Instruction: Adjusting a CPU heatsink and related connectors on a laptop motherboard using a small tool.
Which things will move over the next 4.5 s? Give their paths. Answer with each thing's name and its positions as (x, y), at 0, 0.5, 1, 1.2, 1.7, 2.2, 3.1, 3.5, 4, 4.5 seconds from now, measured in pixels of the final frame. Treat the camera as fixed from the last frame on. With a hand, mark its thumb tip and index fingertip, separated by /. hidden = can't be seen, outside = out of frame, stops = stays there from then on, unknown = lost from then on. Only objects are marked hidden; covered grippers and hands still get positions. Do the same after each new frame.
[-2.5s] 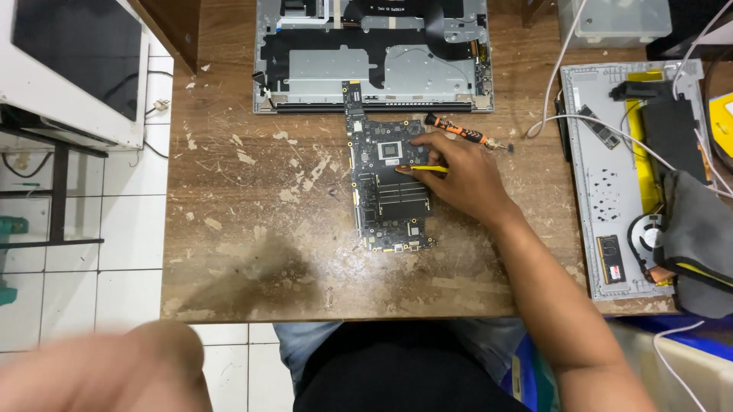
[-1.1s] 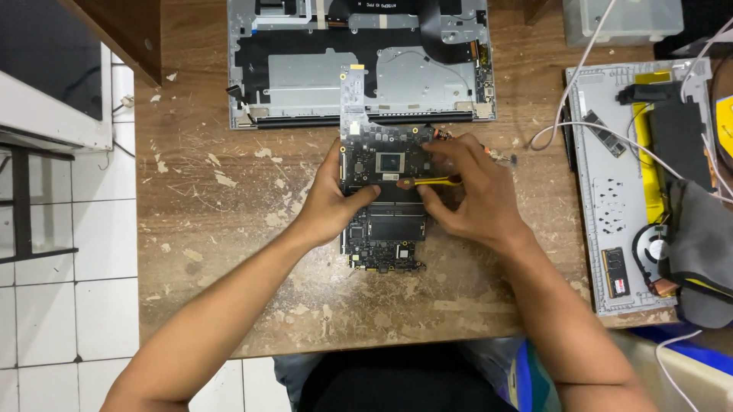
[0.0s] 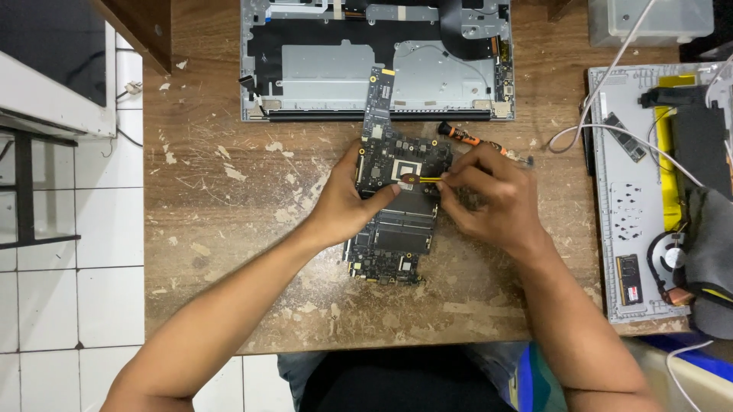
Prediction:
left hand: (392, 183)/(390, 150) (397, 194)/(397, 160) (391, 186)/(388, 152) (389, 184)/(385, 151) (388, 186)/(386, 152) (396, 197)/(400, 160) (394, 178)/(390, 152) (387, 174)/(386, 145) (384, 181)/(384, 149) (403, 194)/(395, 151)
right hand: (443, 176)/(449, 187) (439, 172)/(444, 184) (444, 174)/(452, 185) (440, 182)/(448, 191) (441, 182)/(449, 191) (432, 179)/(441, 191) (455, 171)/(461, 182) (448, 182)/(457, 193) (430, 184)/(441, 194) (424, 176)/(436, 188)

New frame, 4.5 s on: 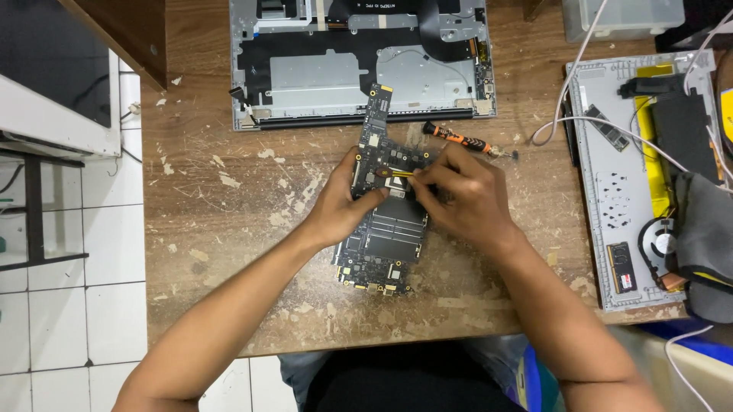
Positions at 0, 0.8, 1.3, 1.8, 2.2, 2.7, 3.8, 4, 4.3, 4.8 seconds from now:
yellow and red toothbrush: (419, 176) (416, 194) (425, 175) (425, 182) (420, 184) (421, 183) (439, 178) (437, 179) (428, 185) (436, 175)
left hand: (390, 192)/(382, 152) (369, 193)/(354, 149) (370, 192)/(379, 149) (369, 190)/(371, 148) (367, 199)/(367, 152) (369, 196)/(364, 150) (370, 191)/(380, 152) (367, 191)/(376, 153) (370, 203)/(372, 158) (375, 195)/(386, 155)
right hand: (409, 174)/(421, 185) (410, 192)/(421, 198) (420, 172)/(427, 183) (417, 178)/(429, 191) (412, 181)/(422, 192) (414, 180)/(424, 191) (424, 173)/(445, 182) (422, 173)/(445, 183) (409, 178)/(432, 189) (420, 168)/(442, 181)

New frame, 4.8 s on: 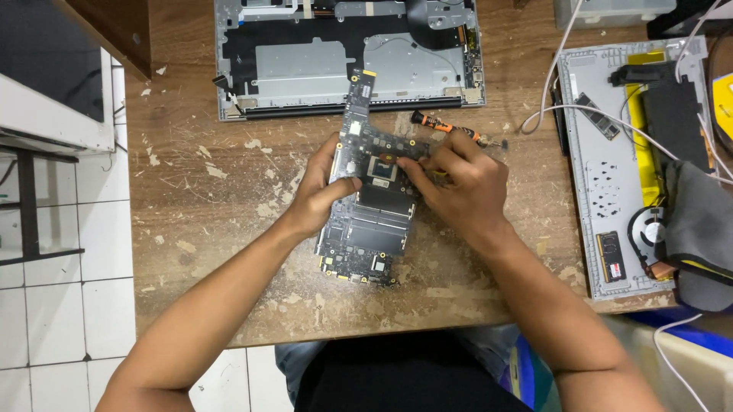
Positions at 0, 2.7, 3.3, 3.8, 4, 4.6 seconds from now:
black laptop motherboard: (372, 200) (370, 191) (368, 187) (363, 212) (360, 224) (362, 229)
yellow and red toothbrush: (424, 164) (429, 196) (419, 162) (443, 178) (439, 187) (434, 191)
left hand: (362, 185)/(374, 144) (378, 163)/(353, 131) (359, 164)/(344, 137) (379, 188)/(375, 156) (383, 201)/(386, 163) (388, 222)/(396, 173)
right hand: (408, 156)/(430, 170) (456, 192)/(466, 181) (421, 165)/(426, 162) (424, 187)/(450, 175) (420, 200)/(447, 185) (415, 206)/(440, 186)

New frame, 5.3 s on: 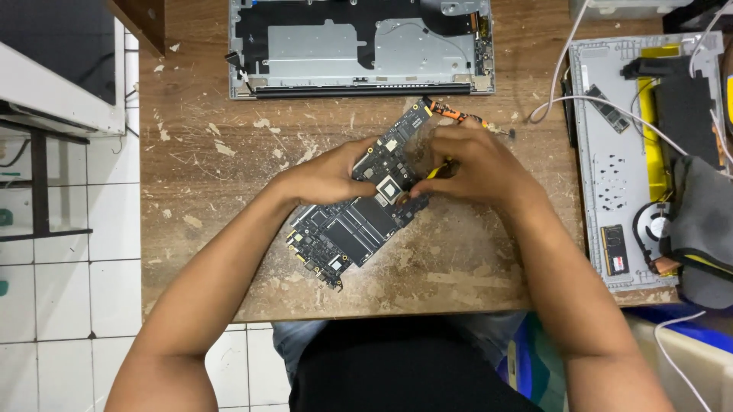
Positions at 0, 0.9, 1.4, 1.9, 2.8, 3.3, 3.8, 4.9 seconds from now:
black laptop motherboard: (364, 209) (369, 208) (368, 205) (367, 207) (368, 209) (365, 214) (361, 217) (387, 186)
yellow and red toothbrush: (433, 175) (437, 169) (432, 173) (424, 178) (443, 158) (429, 166) (417, 175) (439, 151)
left hand: (377, 189)/(382, 139) (386, 212)/(391, 143) (381, 204)/(385, 135) (376, 204)/(383, 137) (370, 203)/(379, 139) (372, 205)/(386, 142) (384, 176)/(386, 143) (369, 149)/(365, 123)
right hand: (412, 198)/(437, 172) (417, 193)/(439, 167) (413, 197)/(434, 173) (409, 203)/(430, 178) (418, 173)/(442, 162) (409, 171)/(434, 166) (401, 179)/(429, 177) (420, 147)/(453, 155)

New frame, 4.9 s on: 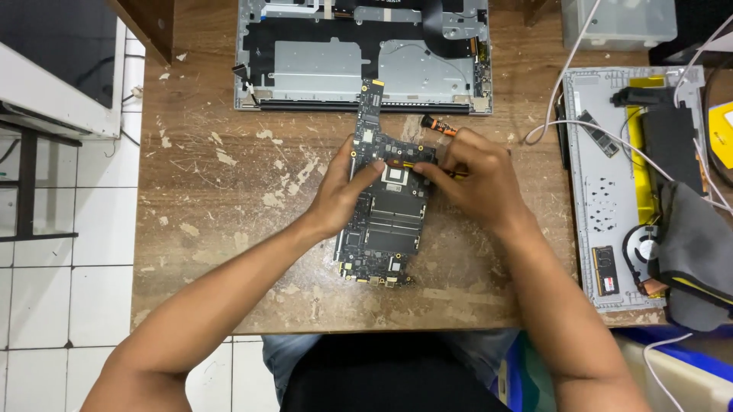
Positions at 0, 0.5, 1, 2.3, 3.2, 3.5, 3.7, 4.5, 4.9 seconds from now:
yellow and red toothbrush: (438, 171) (446, 166) (452, 167) (431, 182) (428, 186) (433, 171) (444, 169) (442, 178) (439, 173)
left hand: (370, 166)/(366, 140) (363, 166)/(367, 138) (363, 171)/(370, 142) (360, 163)/(361, 131) (361, 161)/(362, 133) (365, 159)/(366, 130) (360, 154)/(361, 125) (350, 149)/(352, 124) (359, 150)/(354, 126)
right hand: (420, 166)/(451, 174) (429, 165)/(462, 171) (433, 166)/(466, 173) (412, 181)/(442, 186) (411, 183)/(441, 185) (418, 167)/(449, 175) (427, 166)/(458, 172) (425, 176)/(455, 181) (426, 175)/(455, 179)

